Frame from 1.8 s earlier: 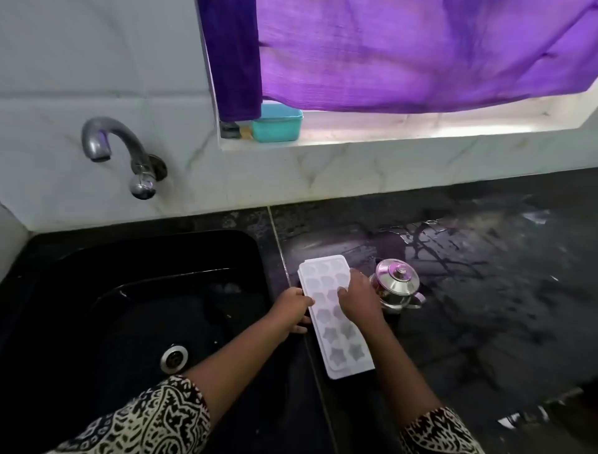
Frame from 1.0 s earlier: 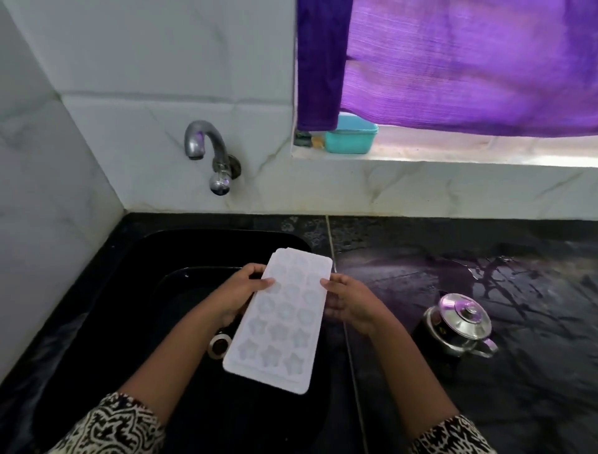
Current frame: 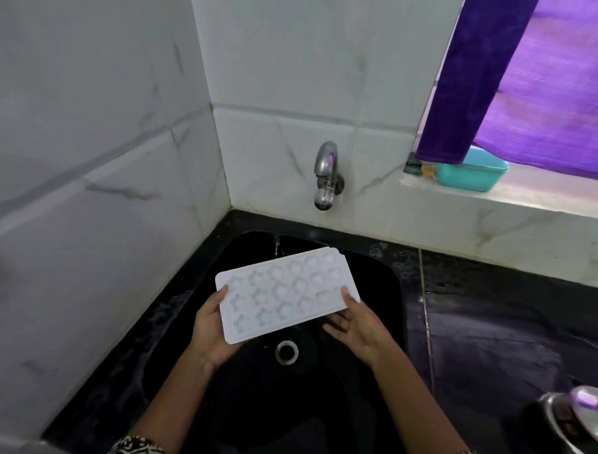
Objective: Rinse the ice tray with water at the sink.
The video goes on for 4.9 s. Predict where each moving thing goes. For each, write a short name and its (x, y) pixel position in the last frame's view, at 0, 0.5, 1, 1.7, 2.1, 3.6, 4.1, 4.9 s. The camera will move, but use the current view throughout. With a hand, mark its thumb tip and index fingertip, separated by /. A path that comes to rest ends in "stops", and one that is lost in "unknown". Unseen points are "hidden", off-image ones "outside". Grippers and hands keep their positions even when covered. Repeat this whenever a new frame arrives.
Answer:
white plastic ice tray: (286, 294) (244, 278) (230, 266) (225, 271) (227, 266) (269, 261) stops
left hand: (231, 287)/(256, 281) (190, 264)/(218, 262) (176, 245)/(207, 249) (165, 259)/(201, 256) (169, 253)/(199, 253) (207, 241)/(248, 242) (206, 241)/(246, 240) (208, 247)/(248, 247)
right hand: (338, 289)/(333, 290) (316, 184)/(321, 193) (312, 191)/(320, 202) (313, 197)/(315, 200) (317, 194)/(335, 198) (307, 240)/(315, 225) (307, 243)/(313, 227) (305, 247)/(312, 231)

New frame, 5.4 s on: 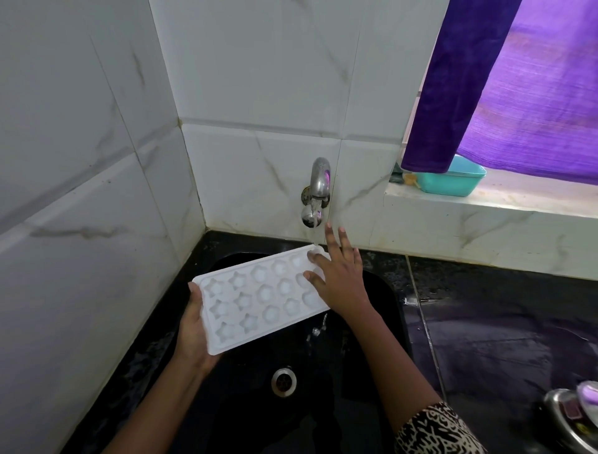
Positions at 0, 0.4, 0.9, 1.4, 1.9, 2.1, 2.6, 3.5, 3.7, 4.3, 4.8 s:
white plastic ice tray: (267, 297) (264, 299) (263, 298) (266, 301) (266, 303) (263, 298) (261, 288) (253, 286) (256, 283) (257, 292) (261, 287)
left hand: (194, 282)/(239, 278) (189, 285)/(236, 279) (189, 286)/(233, 279) (198, 285)/(240, 281) (201, 292)/(244, 287) (196, 289)/(240, 284) (192, 283)/(235, 275) (181, 282)/(224, 269) (185, 280)/(230, 268) (186, 287)/(233, 276) (195, 281)/(232, 273)
right hand: (304, 271)/(307, 256) (299, 272)/(303, 257) (298, 270)/(303, 253) (302, 273)/(308, 260) (302, 274)/(309, 263) (299, 269)/(302, 250) (307, 267)/(318, 238) (301, 270)/(306, 256) (302, 269)/(302, 249) (302, 277)/(307, 262) (302, 272)/(304, 252)

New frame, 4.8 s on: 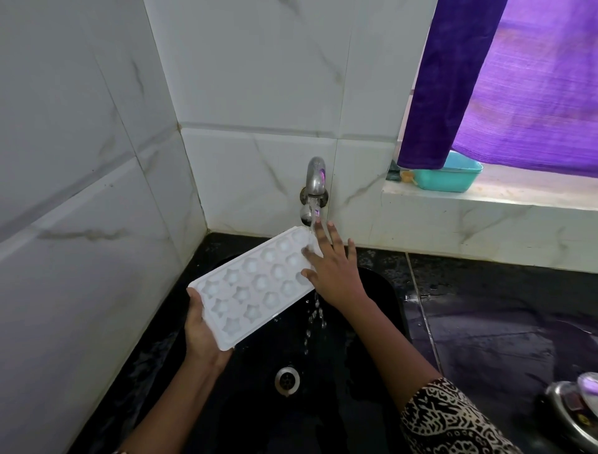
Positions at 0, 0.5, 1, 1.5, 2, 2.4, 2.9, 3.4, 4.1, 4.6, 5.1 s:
right hand: (301, 271)/(303, 251) (302, 270)/(305, 250) (304, 274)/(308, 258) (306, 274)/(310, 257) (304, 273)/(306, 253) (303, 268)/(304, 247) (305, 280)/(310, 267) (300, 281)/(306, 267) (296, 285)/(302, 273) (302, 283)/(307, 279) (296, 284)/(304, 279)

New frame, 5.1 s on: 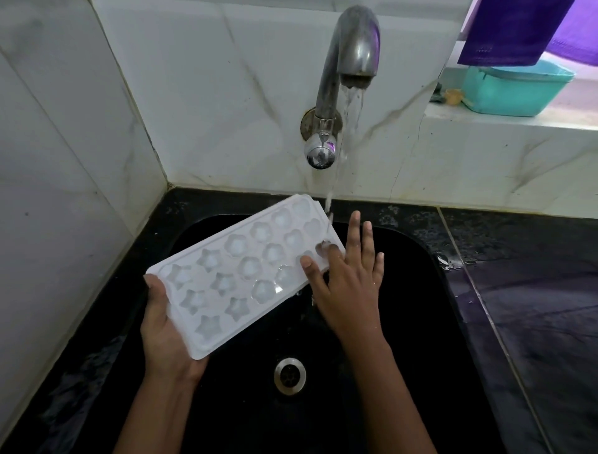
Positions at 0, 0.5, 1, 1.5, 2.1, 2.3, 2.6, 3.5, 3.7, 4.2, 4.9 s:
white plastic ice tray: (248, 271) (244, 272) (249, 274) (242, 272) (280, 285) (294, 290) (286, 290) (278, 288) (281, 289) (284, 290) (279, 289)
left hand: (148, 272)/(209, 251) (144, 274)/(198, 249) (152, 274)/(213, 255) (144, 274)/(204, 251) (192, 271)/(244, 260) (206, 272)/(259, 268) (198, 273)/(255, 266) (188, 272)/(246, 263) (192, 272)/(251, 263) (196, 273)/(253, 266) (192, 274)/(246, 263)
right hand: (307, 256)/(313, 247) (313, 255)/(314, 249) (313, 255)/(316, 248) (310, 258)/(309, 246) (331, 249)/(329, 242) (321, 256)/(323, 244) (313, 256)/(317, 242) (307, 258)/(310, 236) (309, 260)/(317, 239) (307, 257)/(316, 240) (305, 259)/(311, 240)

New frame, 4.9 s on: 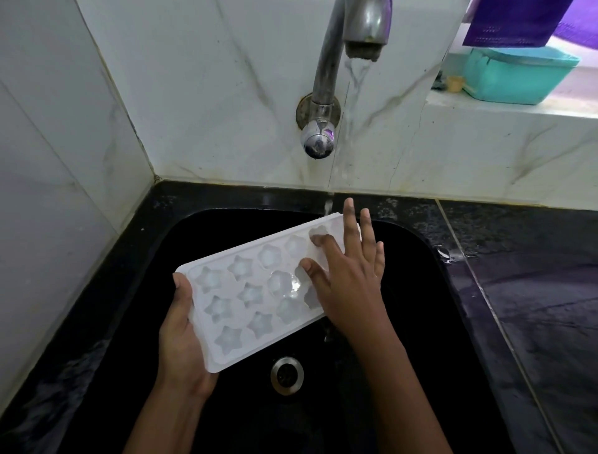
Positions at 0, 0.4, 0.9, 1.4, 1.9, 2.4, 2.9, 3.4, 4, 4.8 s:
white plastic ice tray: (277, 286) (280, 288) (275, 283) (257, 272) (275, 278) (268, 277) stops
left hand: (181, 272)/(240, 260) (182, 269)/(242, 258) (175, 270)/(236, 259) (159, 272)/(222, 251) (180, 272)/(244, 257) (168, 274)/(229, 255) (168, 275)/(227, 253) (173, 282)/(230, 258) (174, 287)/(237, 268) (177, 276)/(236, 251)
right hand: (303, 254)/(309, 233) (303, 259)/(316, 244) (300, 259)/(306, 227) (309, 252)/(309, 245) (305, 255)/(312, 245) (300, 256)/(308, 247) (300, 253)/(307, 241) (299, 256)/(305, 245) (305, 252)/(311, 240) (303, 254)/(311, 242)

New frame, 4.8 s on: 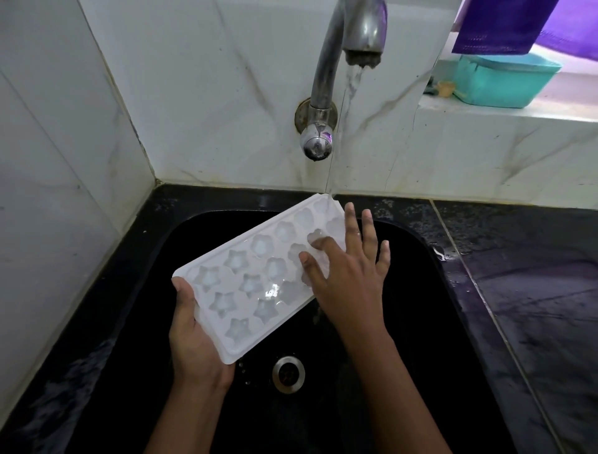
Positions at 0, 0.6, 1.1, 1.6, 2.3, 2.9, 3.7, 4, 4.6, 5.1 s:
white plastic ice tray: (271, 274) (258, 263) (269, 266) (259, 263) (264, 263) (260, 264) (261, 264) (267, 266) (266, 268) (278, 274)
left hand: (183, 275)/(240, 250) (160, 275)/(211, 249) (173, 279)/(226, 252) (164, 280)/(214, 253) (172, 280)/(221, 251) (164, 283)/(211, 252) (168, 283)/(214, 256) (174, 281)/(221, 256) (172, 280)/(220, 255) (191, 278)/(241, 259)
right hand: (305, 252)/(312, 241) (324, 248)/(322, 248) (311, 255)/(319, 247) (303, 253)/(305, 237) (302, 251)/(308, 240) (304, 254)/(311, 248) (306, 253)/(308, 243) (306, 254)/(315, 249) (304, 256)/(313, 249) (329, 240)/(330, 236)

